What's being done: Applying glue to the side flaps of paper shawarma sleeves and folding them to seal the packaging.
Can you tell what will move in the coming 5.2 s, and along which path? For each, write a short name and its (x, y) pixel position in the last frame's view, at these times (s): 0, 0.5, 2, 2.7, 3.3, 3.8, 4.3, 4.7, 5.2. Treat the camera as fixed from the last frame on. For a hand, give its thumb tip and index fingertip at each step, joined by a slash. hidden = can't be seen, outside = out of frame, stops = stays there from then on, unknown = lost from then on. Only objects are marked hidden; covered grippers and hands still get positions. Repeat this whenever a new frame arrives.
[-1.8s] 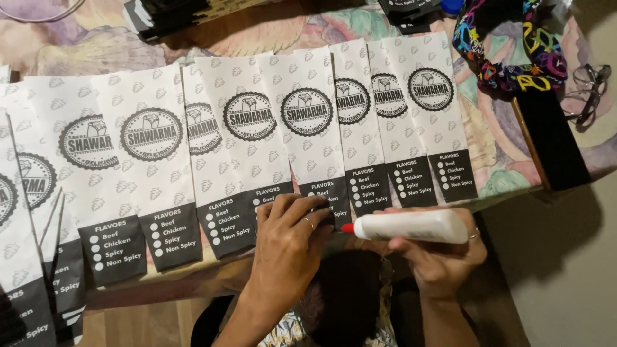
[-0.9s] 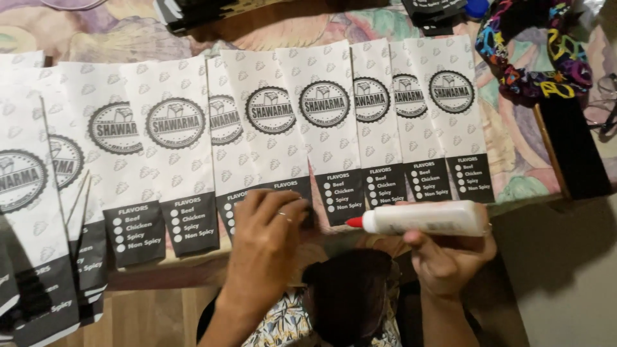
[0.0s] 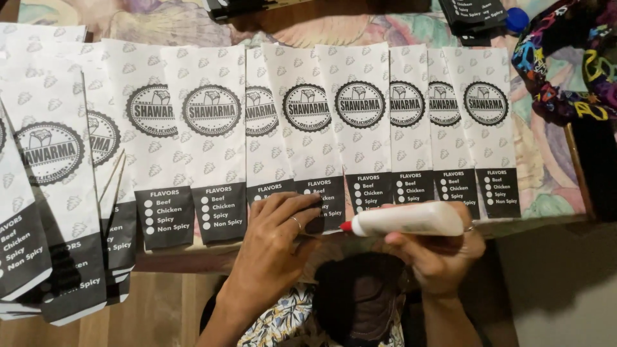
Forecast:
white glue bottle with red tip: (407, 222) (411, 220) (317, 226) (338, 227) (369, 222) (295, 222) (282, 223) (284, 228) (296, 225)
left hand: (317, 240)/(322, 208) (326, 229)/(320, 211) (271, 255)/(272, 213) (270, 232)/(268, 214) (264, 235)/(266, 214) (221, 253)/(212, 219) (221, 254)/(215, 217) (215, 238)/(213, 220) (212, 248)/(214, 216)
right hand: (394, 232)/(423, 225) (397, 229)/(434, 224) (296, 252)/(329, 218) (322, 244)/(355, 214) (362, 233)/(390, 218) (280, 244)/(314, 210) (268, 246)/(295, 211) (266, 248)/(298, 214) (283, 240)/(320, 215)

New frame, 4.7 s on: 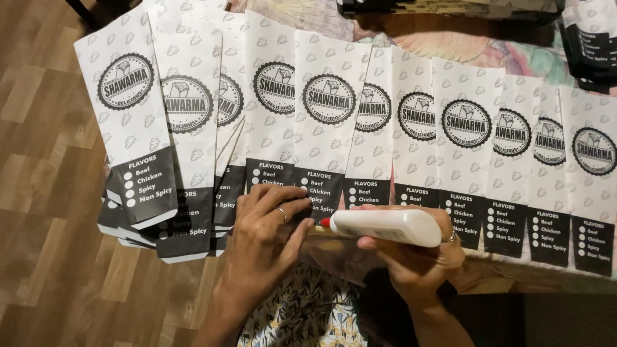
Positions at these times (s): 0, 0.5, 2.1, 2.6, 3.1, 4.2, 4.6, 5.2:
white glue bottle with red tip: (386, 227) (391, 226) (332, 210) (330, 211) (306, 199) outside stops
left hand: (311, 220)/(311, 202) (296, 229)/(309, 198) (256, 206)/(253, 190) (243, 208)/(252, 188) (242, 218)/(259, 193) (567, 265)/(594, 255) (567, 258)/(564, 262) (555, 254)/(561, 258)
right hand: (358, 241)/(394, 216) (372, 238)/(411, 222) (311, 234)/(352, 204) (307, 233)/(349, 202) (292, 224)/(322, 195) (596, 276)/(615, 266) (588, 269)/(598, 263) (597, 260)/(595, 260)

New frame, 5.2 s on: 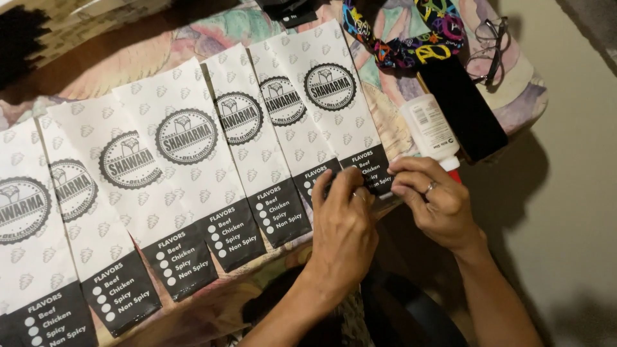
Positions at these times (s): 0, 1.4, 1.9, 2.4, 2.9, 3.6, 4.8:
left hand: (359, 199)/(365, 200) (351, 222)/(359, 217) (328, 235)/(321, 231) (327, 218)/(320, 219) (318, 227)/(317, 217) (310, 252)/(305, 241) (282, 240)/(271, 240)
right hand: (393, 182)/(392, 182) (398, 180)/(394, 174) (360, 218)/(354, 210) (347, 207)/(352, 206) (341, 203)/(346, 191) (353, 192)/(348, 181) (303, 228)/(311, 228)

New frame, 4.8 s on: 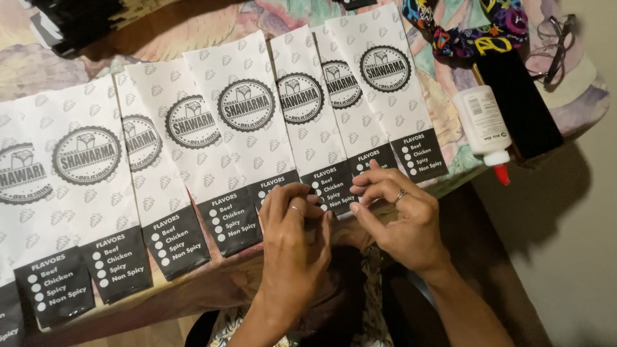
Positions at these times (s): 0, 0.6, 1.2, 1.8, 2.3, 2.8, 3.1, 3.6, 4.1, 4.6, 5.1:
shawarma paper sleeve: (256, 133) (256, 133) (256, 133) (257, 137) (258, 137) (258, 139) (255, 140) (255, 142) (251, 150) stops
left hand: (327, 212)/(317, 210) (340, 201)/(323, 192) (315, 228)/(327, 209) (275, 243)/(273, 231) (277, 234)/(275, 236) (268, 235)/(264, 228) (291, 222)/(274, 217) (260, 247)/(275, 221) (221, 268)/(216, 254) (214, 263)/(213, 260) (217, 256)/(209, 252)
right hand: (349, 202)/(358, 202) (352, 195)/(351, 189) (358, 196)/(347, 192) (310, 234)/(302, 220) (304, 224)/(305, 222) (301, 219)/(300, 208) (305, 218)/(301, 209) (303, 215)/(298, 209) (254, 253)/(244, 236) (252, 248)/(249, 242) (231, 249)/(235, 227)

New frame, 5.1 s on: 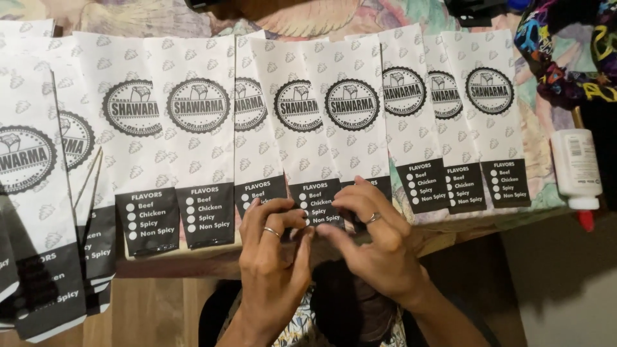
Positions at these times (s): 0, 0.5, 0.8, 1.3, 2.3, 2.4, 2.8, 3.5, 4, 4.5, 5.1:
shawarma paper sleeve: (201, 141) (201, 141) (201, 141) (201, 141) (201, 141) (201, 141) (201, 141) (201, 141) (207, 145) (210, 140) (213, 140)
left hand: (305, 229)/(302, 223) (321, 217)/(306, 212) (306, 222)/(306, 216) (278, 249)/(285, 239) (251, 238)/(248, 239) (252, 235)/(247, 239) (248, 243)/(248, 227) (238, 243)/(243, 230) (203, 256)/(191, 240) (190, 249)/(187, 237) (187, 240)/(176, 233)
right hand: (320, 225)/(334, 205) (340, 220)/(339, 209) (326, 221)/(333, 208) (341, 216)/(326, 204) (280, 231)/(284, 233) (278, 229)/(284, 231) (282, 225)/(280, 222) (280, 228)/(282, 221) (224, 259)/(219, 239) (225, 243)/(224, 239) (222, 234)/(216, 225)

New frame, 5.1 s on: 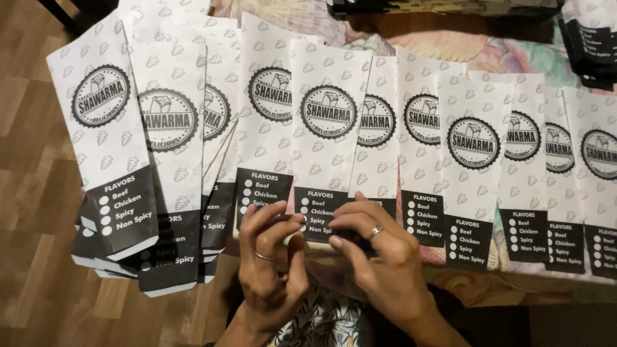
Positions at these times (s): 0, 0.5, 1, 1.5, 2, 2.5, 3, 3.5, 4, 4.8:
shawarma paper sleeve: (603, 183) (603, 183) (603, 183) (603, 183) (603, 183) (603, 183) (603, 183) (603, 183) (603, 183) (524, 164)
shawarma paper sleeve: (560, 178) (560, 178) (560, 178) (560, 178) (560, 178) (560, 178) (560, 178) (560, 178) (560, 178) (541, 185)
shawarma paper sleeve: (376, 154) (376, 154) (376, 154) (376, 154) (376, 154) (376, 154) (376, 154) (376, 154) (376, 154) (397, 159)
shawarma paper sleeve: (326, 144) (327, 144) (333, 135) (333, 135) (333, 135) (333, 135) (333, 135) (333, 135) (333, 135) (364, 136)
shawarma paper sleeve: (270, 128) (270, 128) (267, 129) (273, 137) (275, 136) (275, 135) (279, 134) (283, 133) (280, 135) (315, 122)
left hand: (294, 234)/(295, 226) (291, 232)/(295, 223) (245, 249)/(248, 221) (249, 250)/(250, 227) (250, 238)/(253, 222) (256, 224)/(249, 212) (272, 223)/(245, 192) (249, 226)/(251, 203) (300, 225)/(288, 190) (381, 158)/(329, 118)
right hand: (332, 236)/(330, 227) (332, 238)/(332, 225) (314, 244)/(307, 222) (281, 249)/(281, 233) (282, 232)/(285, 233) (280, 228)/(283, 221) (293, 230)/(288, 221) (283, 232)/(290, 222) (459, 218)/(509, 179) (538, 170)/(579, 147)

